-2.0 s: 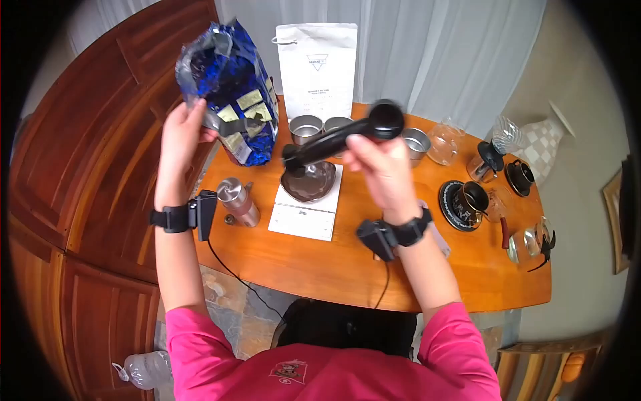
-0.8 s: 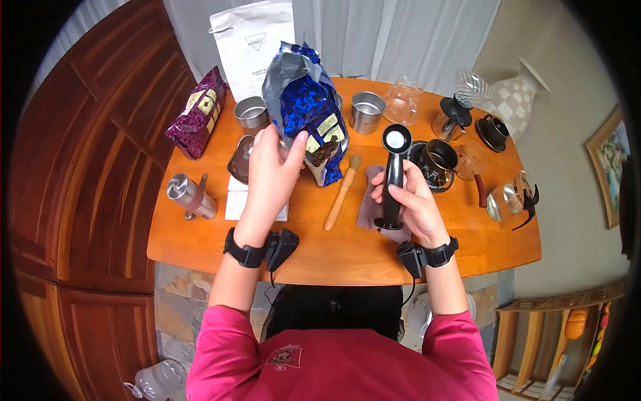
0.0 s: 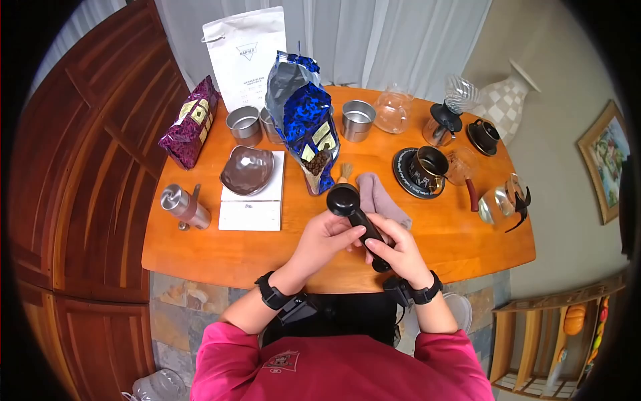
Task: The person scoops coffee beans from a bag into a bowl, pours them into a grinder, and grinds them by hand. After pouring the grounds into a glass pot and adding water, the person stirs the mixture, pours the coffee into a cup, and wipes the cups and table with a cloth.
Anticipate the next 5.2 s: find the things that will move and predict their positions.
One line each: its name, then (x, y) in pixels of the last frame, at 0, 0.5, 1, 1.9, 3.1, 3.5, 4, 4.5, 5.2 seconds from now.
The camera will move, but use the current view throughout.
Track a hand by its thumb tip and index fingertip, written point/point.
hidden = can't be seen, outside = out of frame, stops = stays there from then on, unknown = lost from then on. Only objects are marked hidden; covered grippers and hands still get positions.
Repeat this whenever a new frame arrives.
blue foil coffee bag: (304, 122) (304, 122) (301, 120) (361, 143) (364, 147) (360, 142) (358, 133) (344, 119) (356, 127)
black coffee scoop: (361, 225) (370, 205) (342, 177) (356, 187) (356, 191) (370, 191) (360, 173) (361, 171) (364, 170)
left hand: (359, 230)/(362, 220) (359, 207)/(367, 208) (324, 190)/(293, 162) (327, 188)/(316, 166) (327, 186)/(312, 166) (328, 184)/(315, 166) (321, 187)/(310, 169) (318, 186)/(311, 171) (315, 193)/(310, 171)
right hand: (367, 247)/(362, 216) (388, 239)/(407, 209) (365, 211)/(357, 189) (346, 191)/(352, 164) (342, 192)/(354, 166) (357, 191)/(368, 168) (368, 187)/(377, 166) (380, 188)/(385, 169) (372, 181)/(382, 163)

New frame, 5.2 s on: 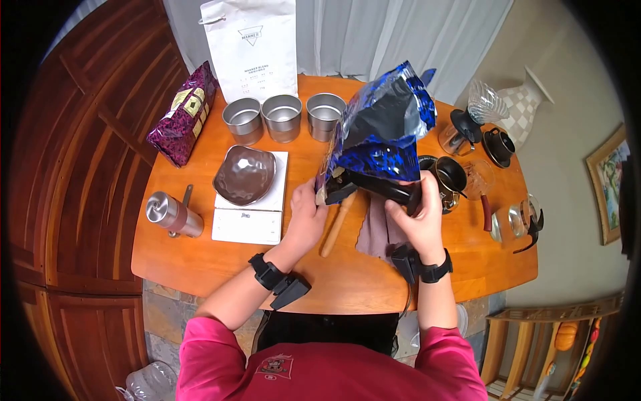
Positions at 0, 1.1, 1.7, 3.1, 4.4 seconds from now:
blue foil coffee bag: (376, 135) (370, 149) (381, 136) (159, 83) (177, 94)
black coffee scoop: (383, 188) (383, 210) (386, 191) (395, 200) (297, 183)
left hand: (321, 204)/(317, 179) (324, 209)/(324, 187) (322, 204)/(317, 181) (198, 162)/(207, 139) (188, 155)/(183, 153)
right hand: (391, 202)/(405, 183) (365, 204)/(384, 188) (407, 204)/(422, 188) (443, 222)/(447, 200) (314, 204)/(330, 180)

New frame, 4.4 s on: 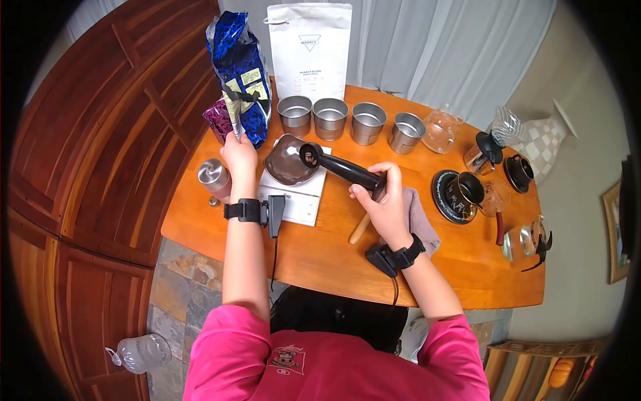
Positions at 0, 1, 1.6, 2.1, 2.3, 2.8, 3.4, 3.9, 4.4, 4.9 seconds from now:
blue foil coffee bag: (241, 80) (235, 94) stops
black coffee scoop: (343, 168) (328, 166) (329, 166) (327, 169) (325, 170) (319, 172) (314, 169) (270, 180) (215, 161) (248, 146)
left hand: (243, 134)/(238, 132) (250, 146)/(236, 150) (255, 145)/(238, 151) (263, 146)/(238, 147) (258, 145)/(235, 143) (259, 156)/(237, 137) (235, 173)/(231, 158) (276, 186)/(279, 179) (237, 164)/(228, 161) (254, 159)/(248, 158)
right hand: (354, 188)/(370, 170) (339, 183)/(353, 168) (340, 185)/(353, 170) (338, 188)/(349, 172) (336, 189)/(348, 173) (335, 192)/(340, 178) (326, 191)/(341, 171) (299, 221)/(318, 183) (296, 220)/(297, 198) (340, 240)/(341, 233)

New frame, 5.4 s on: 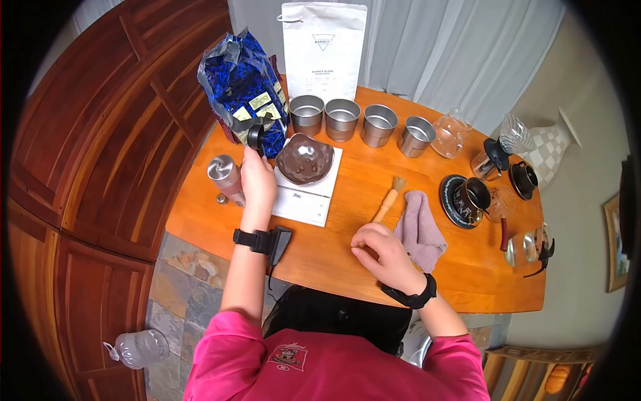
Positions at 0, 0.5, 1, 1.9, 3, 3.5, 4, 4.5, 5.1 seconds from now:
steel hand grinder body: (227, 179) (227, 179) (227, 179) (236, 198) (379, 197) (368, 202) (371, 204) stops
round grinder lid: (221, 167) (221, 167) (221, 167) (226, 185) (383, 188) (374, 194) (395, 181) (458, 233) (451, 250)
left hand: (264, 157)/(256, 153) (266, 161)/(247, 148) (273, 206)/(264, 192) (249, 195)/(218, 182) (391, 208)/(378, 173) (385, 219)/(377, 182) (383, 224)/(380, 188) stops
right hand: (358, 251)/(359, 245) (357, 251)/(358, 245) (355, 252)/(356, 247) (368, 247)/(372, 243) (373, 200)/(387, 172) (362, 209)/(373, 180) (385, 205)/(393, 160) (450, 241)/(463, 221) (464, 235)/(470, 223)

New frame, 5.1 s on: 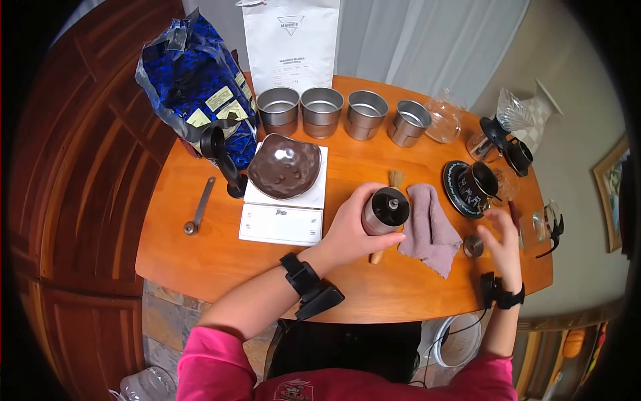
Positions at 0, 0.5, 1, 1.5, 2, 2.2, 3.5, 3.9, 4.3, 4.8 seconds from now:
brown ceramic bowl: (284, 166) (284, 166) (304, 139) (393, 141) (355, 146) (353, 148) (349, 151) (348, 154) (354, 155) (357, 154)
metal crank handle with wooden knob: (201, 206) (201, 206) (201, 206) (201, 206) (201, 206) (201, 206) (201, 206) (201, 206) (218, 202) (156, 315)
left hand: (400, 239)/(388, 191) (401, 242)/(388, 189) (395, 243)/(384, 186) (353, 180)/(326, 135) (327, 152)/(323, 129) (323, 154)/(319, 134) (324, 155)/(324, 134) (326, 158)/(322, 135) (331, 160)/(325, 137) (333, 157)/(330, 135)
right hand: (483, 230)/(488, 215) (324, 141)/(326, 150) (332, 132)/(330, 137) (426, 144)/(414, 143) (388, 147)/(381, 148) (407, 135)/(403, 127) (216, 245)/(213, 236) (195, 222)/(191, 214) (211, 235)/(210, 234) (184, 301)/(185, 293)

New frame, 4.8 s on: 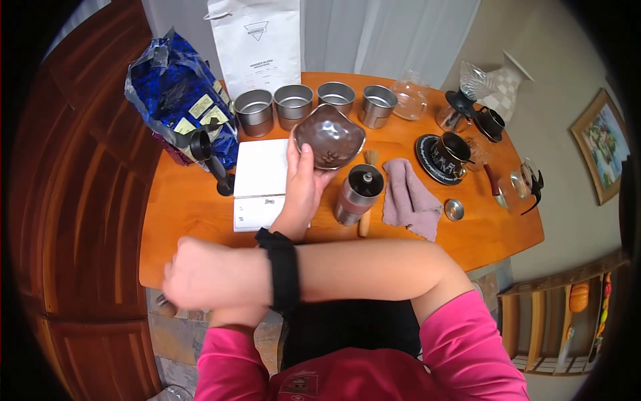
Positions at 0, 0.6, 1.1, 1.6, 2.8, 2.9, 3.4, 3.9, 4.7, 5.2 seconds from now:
brown ceramic bowl: (329, 137) (326, 138) (357, 92) (356, 121) (368, 135) (369, 135) (315, 107) (275, 142) (268, 152) (277, 151)
metal crank handle with wooden knob: (166, 304) (426, 162) (410, 102) (402, 130) (399, 141) (401, 139) (410, 130) (392, 150) (392, 154) (406, 121)
left hand: (308, 143)/(303, 125) (300, 146)/(301, 129) (313, 85)/(321, 71) (322, 120)/(318, 91) (336, 168)/(336, 122) (336, 170)/(337, 125) (284, 117)/(288, 104) (250, 136)/(252, 141) (247, 150)/(240, 151) (263, 147)/(245, 130)
right hand: (191, 291)/(191, 283) (423, 160)/(411, 167) (407, 98)/(388, 114) (393, 135)/(386, 128) (398, 147)/(397, 108) (398, 144)/(396, 107) (394, 139)/(388, 107) (390, 154)/(382, 143) (395, 154)/(390, 144) (419, 140)/(414, 129)

